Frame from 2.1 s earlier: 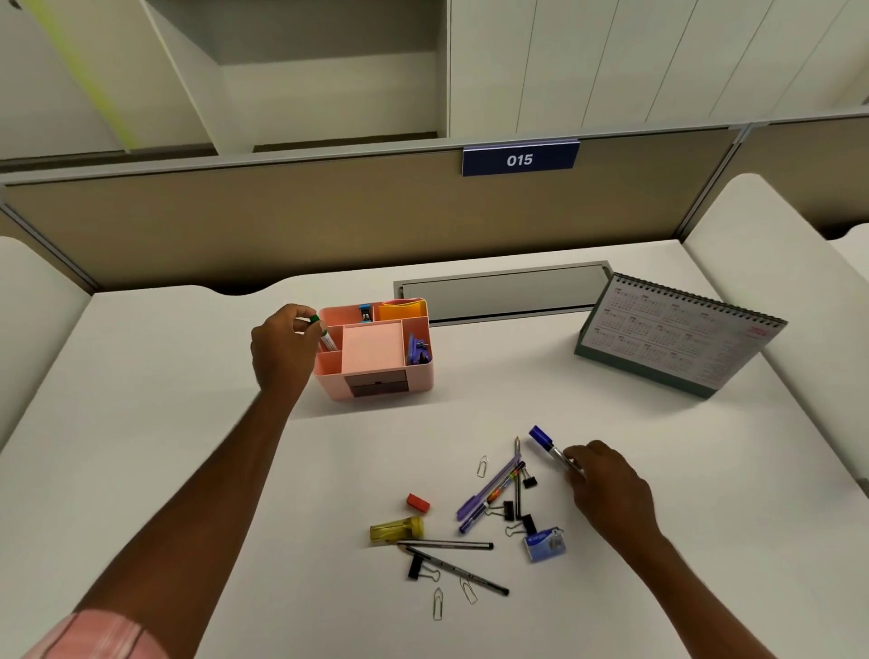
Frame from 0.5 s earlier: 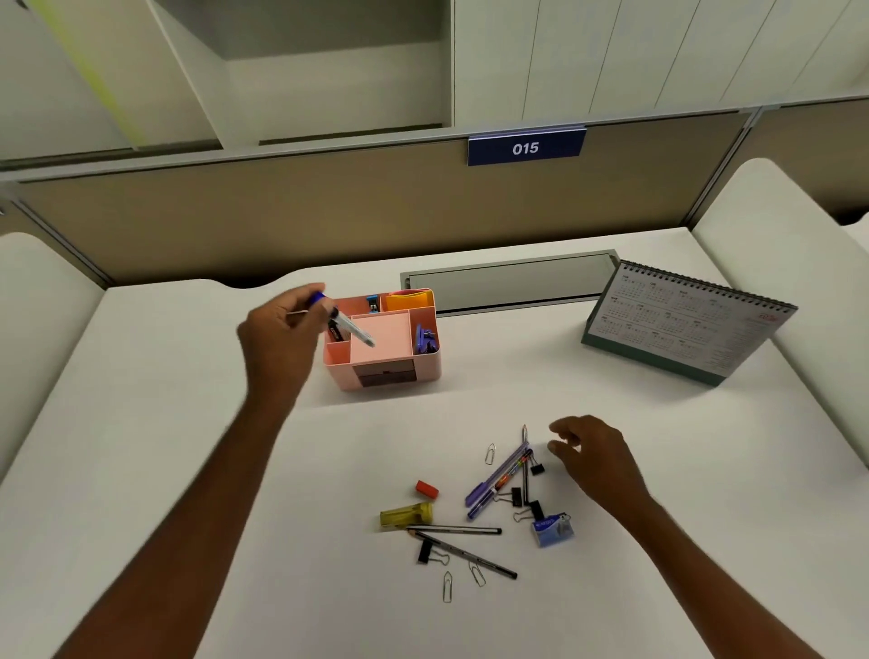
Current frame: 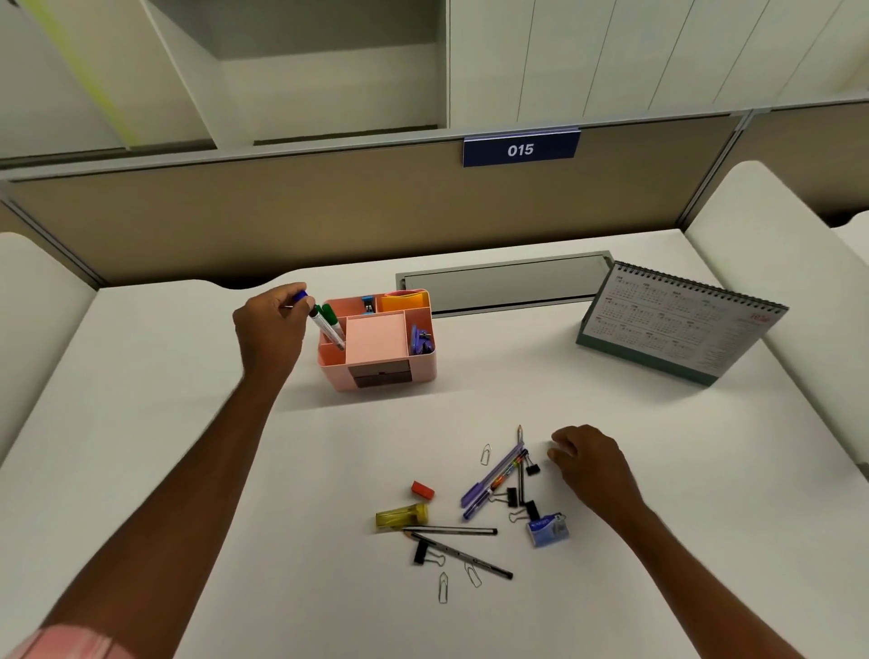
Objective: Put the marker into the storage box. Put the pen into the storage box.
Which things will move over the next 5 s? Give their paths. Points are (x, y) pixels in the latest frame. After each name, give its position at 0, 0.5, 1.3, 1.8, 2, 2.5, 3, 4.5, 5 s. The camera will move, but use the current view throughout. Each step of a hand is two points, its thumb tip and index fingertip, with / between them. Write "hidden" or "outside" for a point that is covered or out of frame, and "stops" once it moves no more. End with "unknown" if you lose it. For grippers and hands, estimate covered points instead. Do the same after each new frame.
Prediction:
multicolored pen: (496, 485) (496, 485) (496, 485) (471, 510) (472, 508) (478, 431) (395, 289) (406, 300) (408, 308)
purple pen: (492, 476) (492, 476) (492, 476) (492, 476) (492, 476) (492, 476) (481, 500) (465, 486) (476, 373)
left hand: (306, 300)/(299, 288) (310, 294)/(303, 281) (327, 318)/(306, 297) (436, 393)/(437, 380) (458, 420)/(463, 416) (465, 428)/(464, 422) (378, 270)/(377, 262) (406, 292)/(395, 272) (475, 363)/(468, 362)
right hand: (554, 450)/(556, 441) (552, 449)/(554, 439) (519, 474)/(506, 453) (499, 508)/(478, 505) (504, 508)/(480, 497) (477, 439)/(474, 428) (495, 509)/(473, 496) (501, 500)/(473, 489) (488, 389)/(484, 374)

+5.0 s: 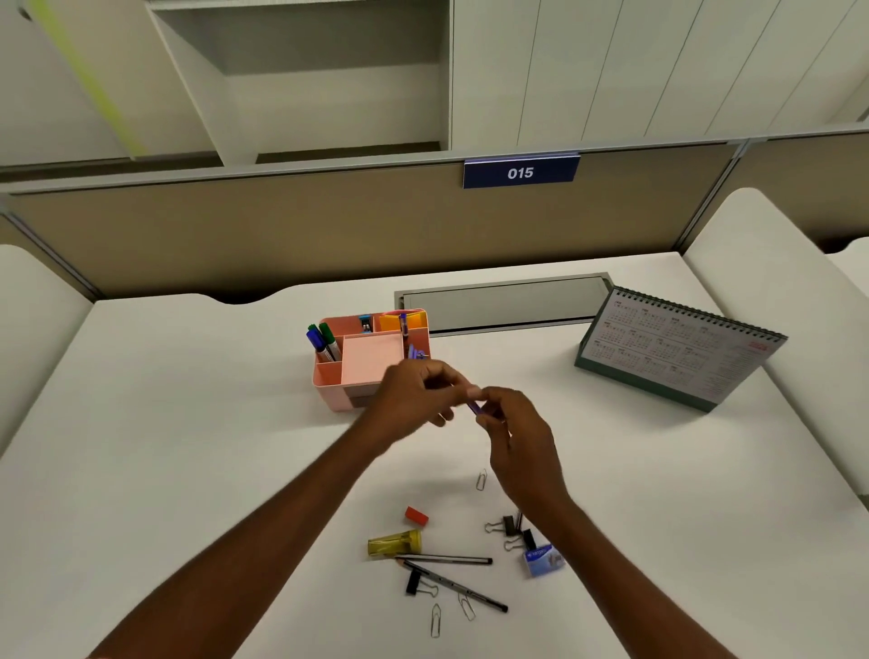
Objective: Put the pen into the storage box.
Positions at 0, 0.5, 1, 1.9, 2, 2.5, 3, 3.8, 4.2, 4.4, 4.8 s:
purple pen: (472, 405) (473, 405) (423, 312) (430, 329) (430, 330) (429, 325) stops
black and silver pencil: (519, 520) (519, 520) (519, 520) (519, 520) (519, 520) (519, 520) (519, 520) (521, 485) (462, 494) (403, 451) (294, 354)
left hand: (472, 389)/(465, 387) (456, 381)/(456, 361) (414, 289)/(419, 272) (426, 314)/(435, 307) (429, 315)/(433, 304) (429, 317)/(426, 300) (451, 358)/(450, 342) (484, 483)/(486, 485) (446, 445)/(444, 444) (380, 407)/(380, 402) (271, 334)/(268, 329)
right hand: (485, 415)/(481, 399) (473, 423)/(486, 384) (496, 462)/(502, 426) (503, 465)/(500, 444) (502, 465)/(499, 445) (512, 462)/(509, 441) (555, 473)/(544, 455) (516, 486)/(528, 495) (461, 476)/(468, 473) (447, 512)/(450, 494) (485, 603)/(471, 587)

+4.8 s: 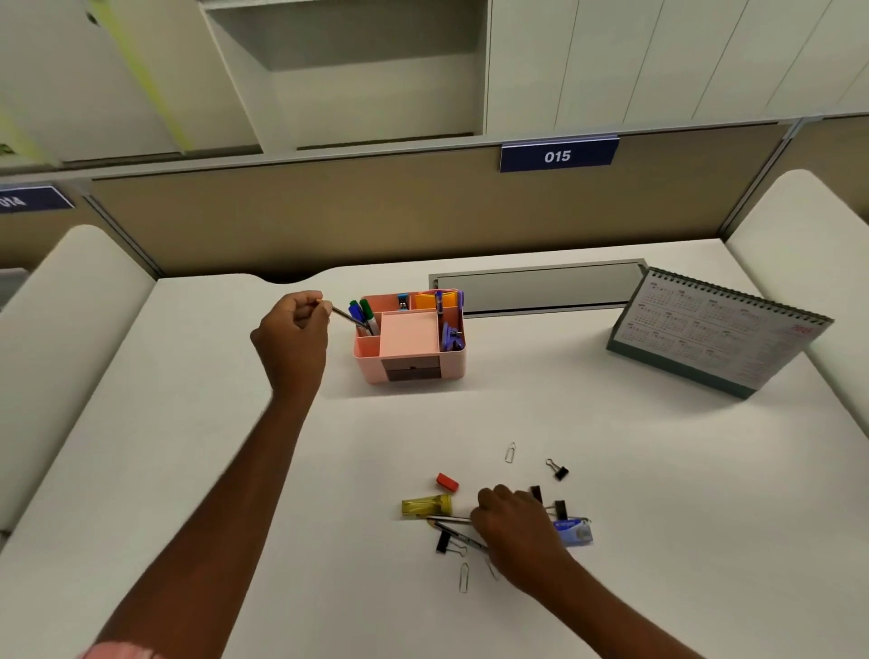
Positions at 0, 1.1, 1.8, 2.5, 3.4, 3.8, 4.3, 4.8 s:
black and silver pencil: (344, 315) (360, 342) stops
black and silver pencil: (459, 519) (474, 471) (458, 443) (351, 337) (358, 334) stops
dark gray pencil: (462, 538) (462, 538) (462, 538) (453, 537) (454, 486) (449, 456) (449, 429) (359, 327)
left hand: (320, 303)/(317, 298) (355, 328)/(340, 318) (446, 418)/(447, 416) (335, 307)/(327, 302) (353, 319)/(347, 316) (347, 318)/(336, 309) (437, 391)/(438, 387) (325, 308)/(322, 302)
right hand: (511, 564)/(498, 547) (490, 483)/(490, 480) (470, 466)/(473, 460) (498, 591)/(484, 567) (455, 489)/(460, 485) (449, 463)/(459, 459) (450, 431)/(452, 431) (458, 443)/(462, 430)

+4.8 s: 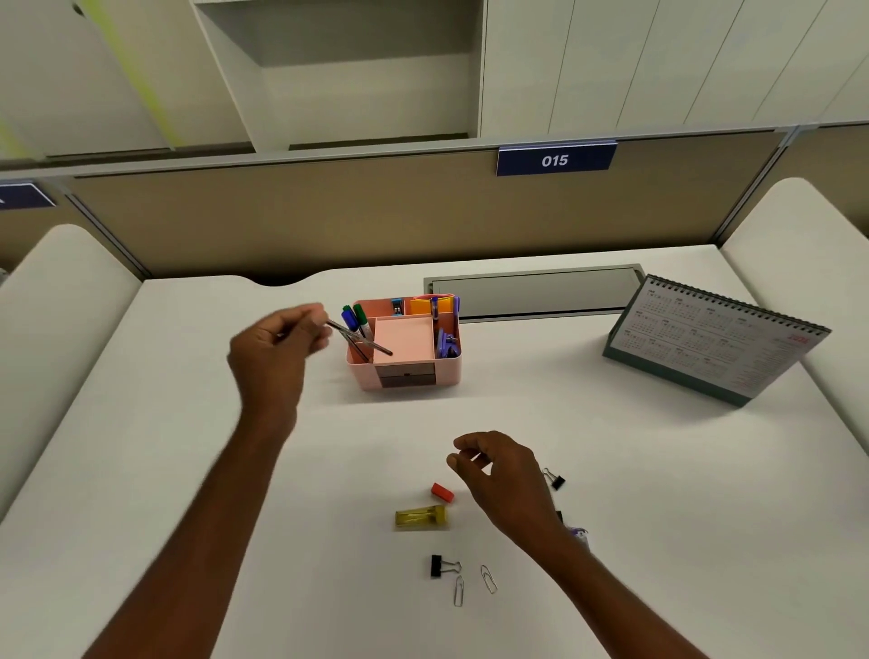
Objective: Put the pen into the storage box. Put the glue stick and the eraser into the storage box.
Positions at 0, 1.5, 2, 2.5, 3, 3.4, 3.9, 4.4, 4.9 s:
yellow glue stick: (421, 516) (421, 516) (423, 514) (425, 506) (406, 420) (392, 341) (379, 332) stops
left hand: (318, 316)/(315, 309) (383, 410)/(355, 397) (445, 513)/(402, 484) (418, 510)/(404, 483) (394, 421)/(383, 389) (371, 358)/(358, 325) (366, 340)/(363, 324) (378, 381)/(380, 370) (445, 507)/(439, 479)
right hand: (454, 455)/(458, 441) (463, 492)/(455, 483) (458, 509)/(441, 504) (439, 513)/(436, 487) (410, 438)/(411, 416) (394, 350)/(403, 340) (388, 342)/(392, 337) (395, 351)/(404, 332) (457, 492)/(448, 480)

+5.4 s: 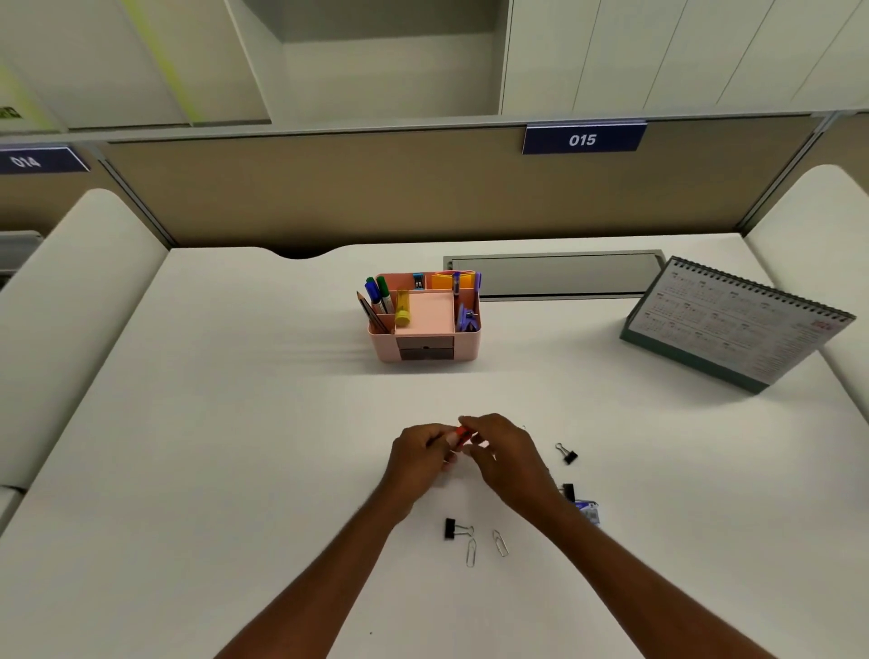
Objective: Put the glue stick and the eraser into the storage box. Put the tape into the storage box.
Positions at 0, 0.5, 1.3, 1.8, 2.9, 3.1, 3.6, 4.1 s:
small red eraser: (464, 435) (439, 398) (419, 303) stops
small blue packet: (588, 512) (588, 512) (588, 512) (588, 512) (588, 512) (586, 512) (580, 513) (532, 459)
left hand: (451, 433)/(464, 438) (435, 383)/(432, 364) (418, 359)/(416, 347) (406, 374)/(409, 365) (482, 482)/(490, 473) (514, 503)/(523, 495) (562, 514)/(564, 511) (524, 454)/(526, 450)
right hand: (467, 447)/(461, 419) (451, 396)/(441, 377) (418, 305)/(424, 292) (417, 297)/(425, 288) (496, 494)/(487, 469) (539, 519)/(541, 489) (562, 531)/(590, 500) (528, 482)/(539, 440)

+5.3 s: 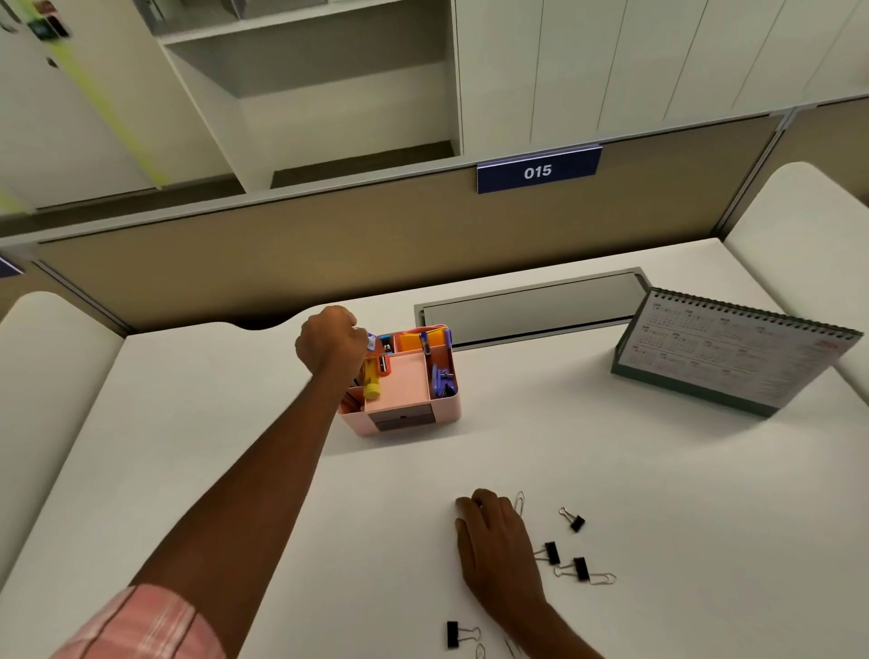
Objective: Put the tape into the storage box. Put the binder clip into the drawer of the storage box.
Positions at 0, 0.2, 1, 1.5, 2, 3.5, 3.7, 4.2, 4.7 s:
translucent storage box drawer: (402, 417) (402, 417) (402, 417) (402, 417) (402, 417) (405, 447) (405, 454) stops
left hand: (361, 327)/(349, 326) (365, 337)/(347, 334) (377, 346)/(369, 345) (349, 332)/(353, 326) (397, 461)/(390, 427) (412, 492)/(395, 445) (412, 497)/(396, 454) (456, 587)/(451, 551) (464, 650)/(457, 622)
right hand: (467, 523)/(464, 508) (467, 524)/(465, 507) (462, 533)/(461, 496) (464, 533)/(461, 496) (463, 537)/(459, 507) (465, 571)/(462, 521) (465, 571)/(462, 522) (487, 583)/(473, 566) (522, 653)/(502, 619)

